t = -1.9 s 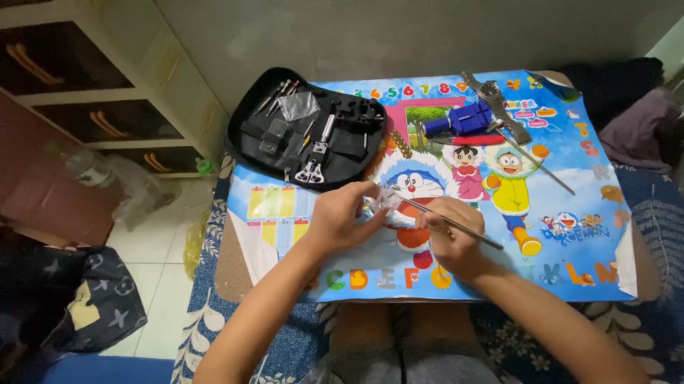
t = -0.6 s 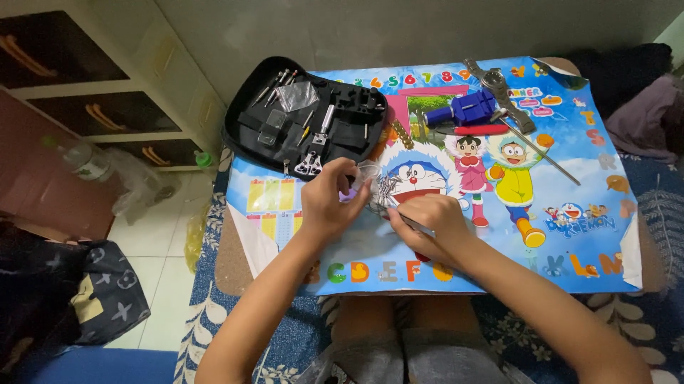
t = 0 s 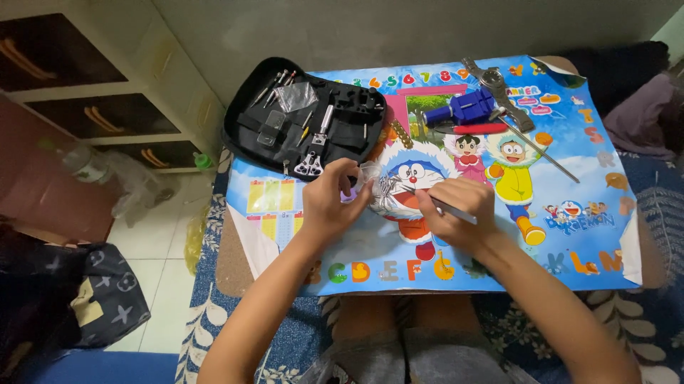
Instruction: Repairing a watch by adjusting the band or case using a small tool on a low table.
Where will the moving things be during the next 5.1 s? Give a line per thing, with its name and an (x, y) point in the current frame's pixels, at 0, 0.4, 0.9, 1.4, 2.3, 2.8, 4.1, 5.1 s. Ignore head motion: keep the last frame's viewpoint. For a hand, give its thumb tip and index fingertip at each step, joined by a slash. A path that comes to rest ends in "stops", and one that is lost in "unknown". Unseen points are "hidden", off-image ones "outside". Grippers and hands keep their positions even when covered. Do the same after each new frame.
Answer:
metal tweezers: (438, 204) (443, 230) (444, 214) (476, 201) (437, 215) (433, 221) (442, 228) (431, 249)
small clear plastic bag: (367, 175) (369, 176) (370, 178) (386, 188) stops
left hand: (369, 181)/(352, 165) (371, 183)/(354, 167) (372, 183)/(357, 169) (389, 196)/(377, 180) (391, 200)/(382, 174) (386, 197)/(379, 174) (384, 197)/(380, 178) (387, 199)/(377, 182)
right hand: (415, 189)/(441, 216) (412, 223)/(443, 232) (424, 209)/(444, 226) (458, 178)/(458, 209) (417, 207)/(434, 224) (414, 218)/(432, 229) (422, 226)/(437, 231) (413, 247)/(436, 242)

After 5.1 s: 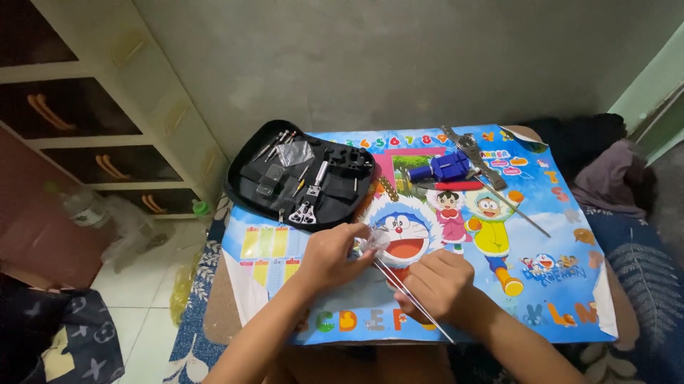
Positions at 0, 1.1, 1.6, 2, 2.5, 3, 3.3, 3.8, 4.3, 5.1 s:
metal tweezers: (413, 300) (405, 313) (404, 311) (405, 312) (415, 323) (414, 324) (407, 296) (409, 268) (419, 236) (407, 255)
small clear plastic bag: (374, 241) (374, 241) (375, 240) (372, 238) (369, 239) (371, 241) (371, 239) (368, 233) (355, 222) (356, 224)
left hand: (375, 251)/(365, 234) (372, 248)/(365, 233) (374, 250)/(366, 233) (374, 247)/(365, 231) (372, 247)/(363, 231) (370, 250)/(362, 234) (369, 248)/(360, 238) (370, 240)/(359, 224) (349, 224)/(342, 210) (358, 227)/(348, 215)
right hand: (395, 297)/(418, 293) (385, 313)/(415, 305) (386, 311)/(414, 305) (386, 314)/(415, 305) (393, 319)/(420, 308) (388, 321)/(419, 314) (385, 292)/(412, 290) (393, 263)/(415, 280) (402, 232)/(413, 264) (390, 246)/(406, 267)

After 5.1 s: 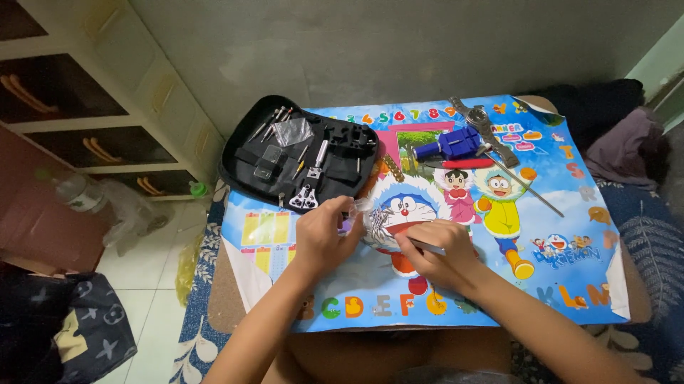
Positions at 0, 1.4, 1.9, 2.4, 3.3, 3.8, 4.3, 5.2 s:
metal tweezers: (415, 241) (455, 258) (438, 259) (442, 258) (441, 258) (442, 216) (437, 211) (456, 231)
small clear plastic bag: (360, 210) (382, 227) (384, 233) (386, 232) (388, 224) (383, 218) stops
left hand: (363, 213)/(352, 201) (381, 236)/(375, 220) (384, 240)/(377, 222) (385, 239)/(384, 228) (380, 228)/(376, 234) (375, 222)/(376, 229) (369, 220)/(375, 226) (369, 222)/(375, 227)
right hand: (397, 233)/(413, 253) (432, 244)/(441, 265) (418, 251)/(432, 269) (421, 253)/(435, 268) (421, 250)/(432, 266) (424, 209)/(437, 242) (423, 202)/(437, 231) (431, 219)/(436, 246)

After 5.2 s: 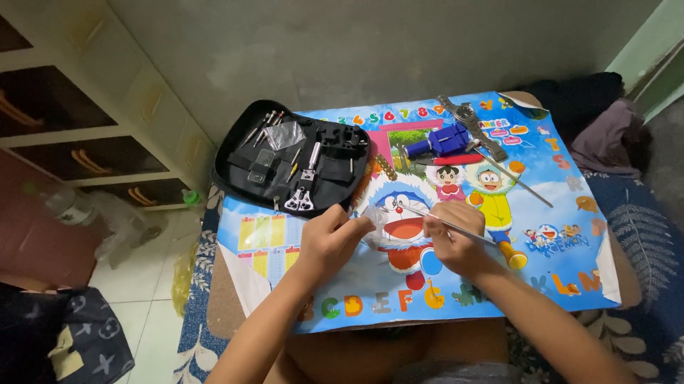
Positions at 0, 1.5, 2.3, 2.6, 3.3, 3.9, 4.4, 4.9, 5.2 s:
metal tweezers: (449, 225) (422, 212) (434, 222) (440, 245) (435, 247) (423, 200) (414, 179) (428, 187) (420, 189)
right hand: (424, 215)/(430, 241) (406, 201)/(426, 234) (415, 203)/(432, 237) (423, 231)/(431, 257) (415, 239)/(433, 259) (410, 194)/(421, 231) (390, 173)/(419, 204) (402, 176)/(416, 196) (396, 183)/(409, 196)

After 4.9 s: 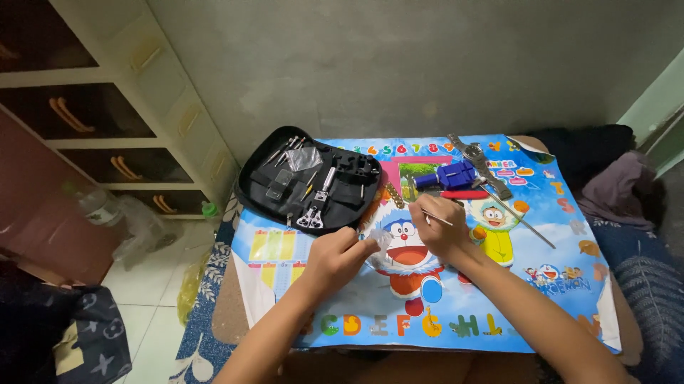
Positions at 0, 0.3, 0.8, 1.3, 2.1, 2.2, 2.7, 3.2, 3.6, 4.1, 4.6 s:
metal tweezers: (433, 215) (425, 216) (420, 220) (415, 228) (433, 218) (446, 214) (426, 237) (417, 241) (425, 235) (420, 230) (414, 230)
small clear plastic bag: (379, 240) (380, 239) (368, 234) (369, 230) (368, 230) (369, 230) (372, 236) (374, 237) (376, 239) (374, 236) (364, 228)
left hand: (374, 243)/(374, 245) (374, 243)/(375, 244) (363, 236)/(365, 240) (363, 233)/(363, 237) (363, 233)/(363, 236) (364, 233)/(363, 236) (367, 239)/(366, 242) (372, 243)/(370, 246) (370, 242)/(369, 246) (368, 240)/(366, 246) (356, 231)/(356, 237)
right hand: (409, 203)/(421, 223) (403, 209)/(415, 222) (407, 211)/(421, 228) (395, 226)/(416, 236) (414, 217)/(424, 232) (420, 205)/(433, 233) (402, 230)/(414, 264) (397, 234)/(408, 271) (407, 231)/(415, 260) (407, 224)/(427, 249) (400, 224)/(421, 247)

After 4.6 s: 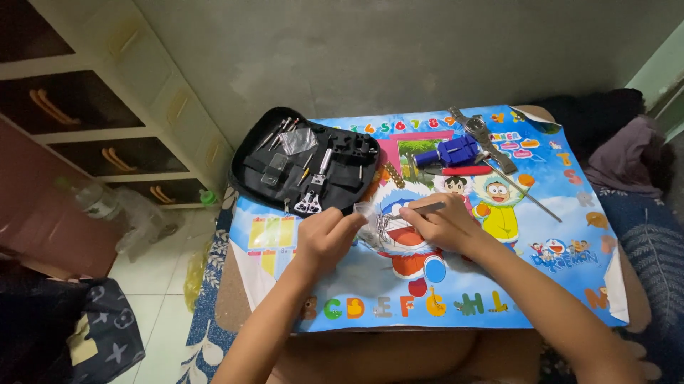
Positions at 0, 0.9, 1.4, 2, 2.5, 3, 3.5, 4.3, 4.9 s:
metal tweezers: (417, 211) (414, 216) (437, 209) (435, 217) (413, 220) (412, 219) (414, 218) (416, 218) (442, 214)
right hand: (402, 206)/(425, 229) (401, 212)/(422, 227) (415, 201)/(424, 230) (419, 205)/(427, 237) (394, 212)/(414, 229) (398, 214)/(419, 225) (402, 208)/(423, 229) (408, 206)/(423, 231) (418, 198)/(432, 229)

